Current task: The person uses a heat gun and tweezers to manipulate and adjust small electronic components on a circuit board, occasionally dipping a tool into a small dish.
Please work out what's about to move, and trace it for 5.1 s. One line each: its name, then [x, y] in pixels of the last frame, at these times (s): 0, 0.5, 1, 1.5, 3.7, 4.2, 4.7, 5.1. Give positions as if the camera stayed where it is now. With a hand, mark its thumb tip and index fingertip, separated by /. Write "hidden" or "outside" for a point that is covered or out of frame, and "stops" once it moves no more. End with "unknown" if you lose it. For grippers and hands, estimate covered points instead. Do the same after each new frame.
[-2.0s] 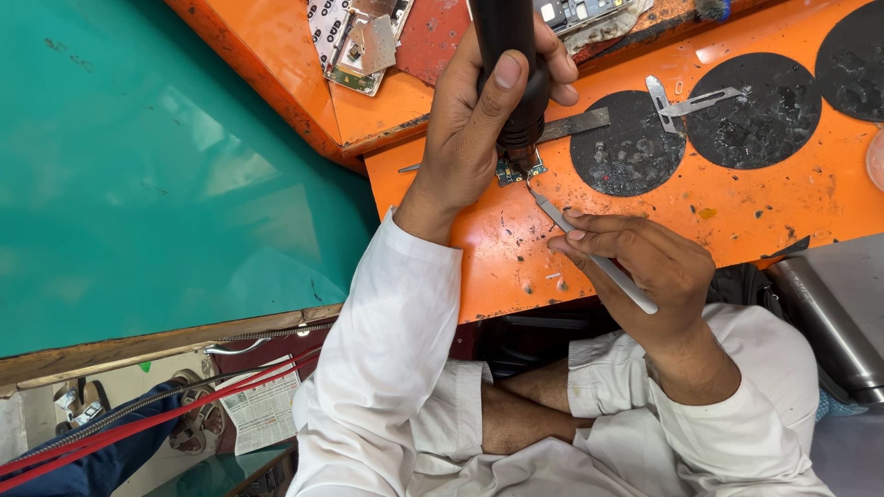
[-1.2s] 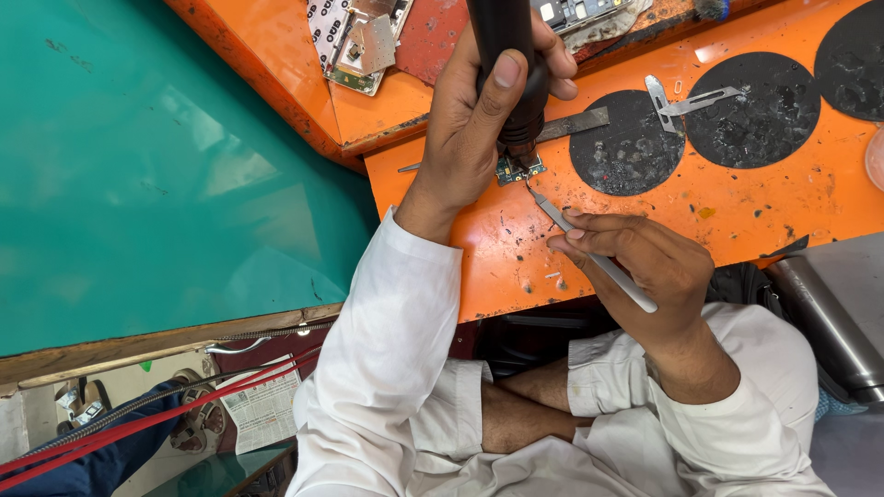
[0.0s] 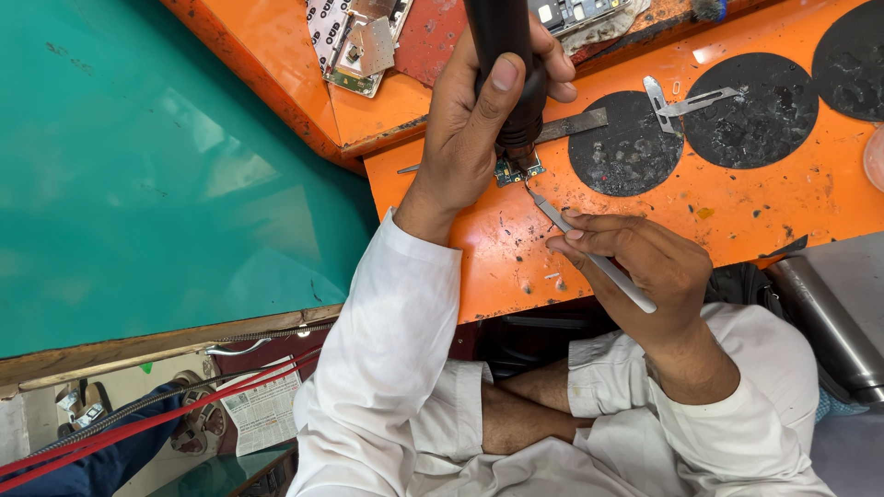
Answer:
black heat gun: [508, 72] [506, 72] [506, 72] [510, 72] [513, 78] [516, 50] [519, 22] outside
left hand: [500, 74]/[541, 56] [500, 74]/[541, 55] [500, 72]/[541, 55] [503, 75]/[542, 54] [520, 104]/[547, 89] [522, 77]/[556, 69] [519, 48]/[556, 36] [525, 11]/outside

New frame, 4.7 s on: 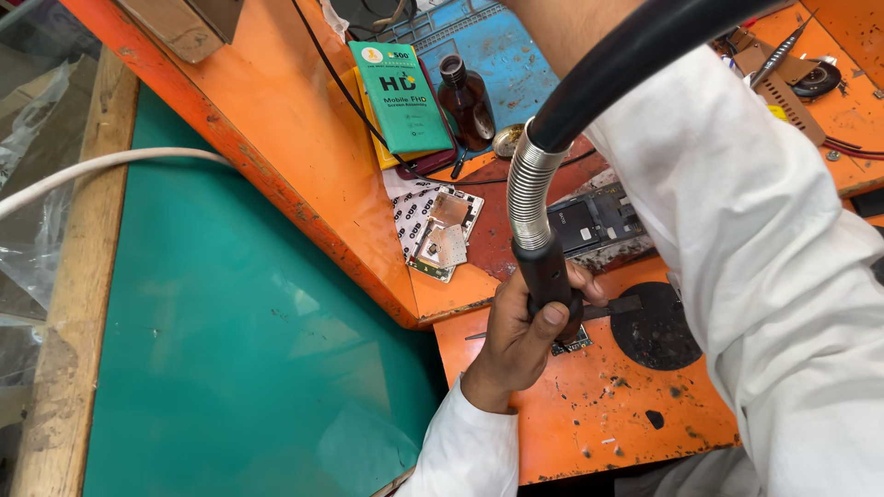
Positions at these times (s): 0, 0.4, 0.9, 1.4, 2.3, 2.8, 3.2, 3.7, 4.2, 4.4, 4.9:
black heat gun: [547, 277] [549, 256] [521, 205] [499, 220] [539, 280] [537, 283] stops
curved metal tweezers: hidden hidden [572, 35] [679, 366] [637, 428] [638, 430] [633, 426] [631, 423] [621, 436] [612, 432] [604, 428]
left hand: [552, 309]/[574, 282] [558, 291]/[581, 264] [531, 233]/[554, 207] [504, 255]/[530, 225] [544, 309]/[569, 283] [539, 313]/[567, 283] stops
right hand: outside/[454, 4] outside/[435, 2] outside [744, 350]/[664, 339] [603, 390]/[615, 397] [609, 395]/[618, 400] [608, 392]/[613, 388] [608, 392]/[620, 405] [603, 406]/[604, 416] [589, 404]/[590, 413] [587, 405]/[589, 408]

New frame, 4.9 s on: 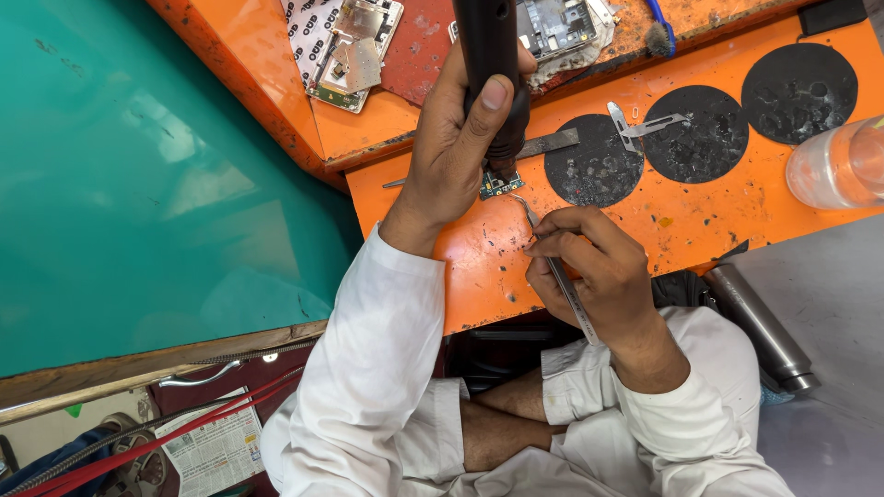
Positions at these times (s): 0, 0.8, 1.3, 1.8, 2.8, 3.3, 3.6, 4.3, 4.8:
curved metal tweezers: [555, 269] [553, 268] [547, 268] [548, 268] [545, 267] [537, 270] [534, 271] [538, 269] [543, 262]
right hand: [539, 251]/[542, 248] [536, 249]/[538, 244] [530, 249]/[535, 247] [532, 248]/[535, 247] [528, 251]/[531, 246] [522, 252]/[531, 253] [519, 250]/[529, 256] [513, 247]/[533, 256] [521, 240]/[541, 253]

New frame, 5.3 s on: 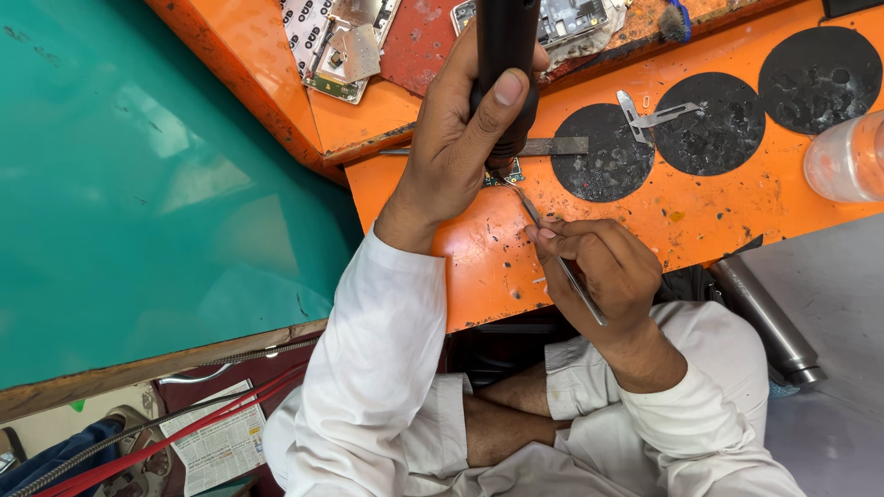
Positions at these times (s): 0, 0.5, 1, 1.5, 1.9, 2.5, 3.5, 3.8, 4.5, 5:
left hand: [508, 83]/[534, 66] [505, 86]/[535, 67] [511, 87]/[537, 72] [509, 87]/[535, 71] [507, 87]/[536, 65] [509, 85]/[538, 58] [510, 79]/[513, 30] [512, 82]/[516, 44] stops

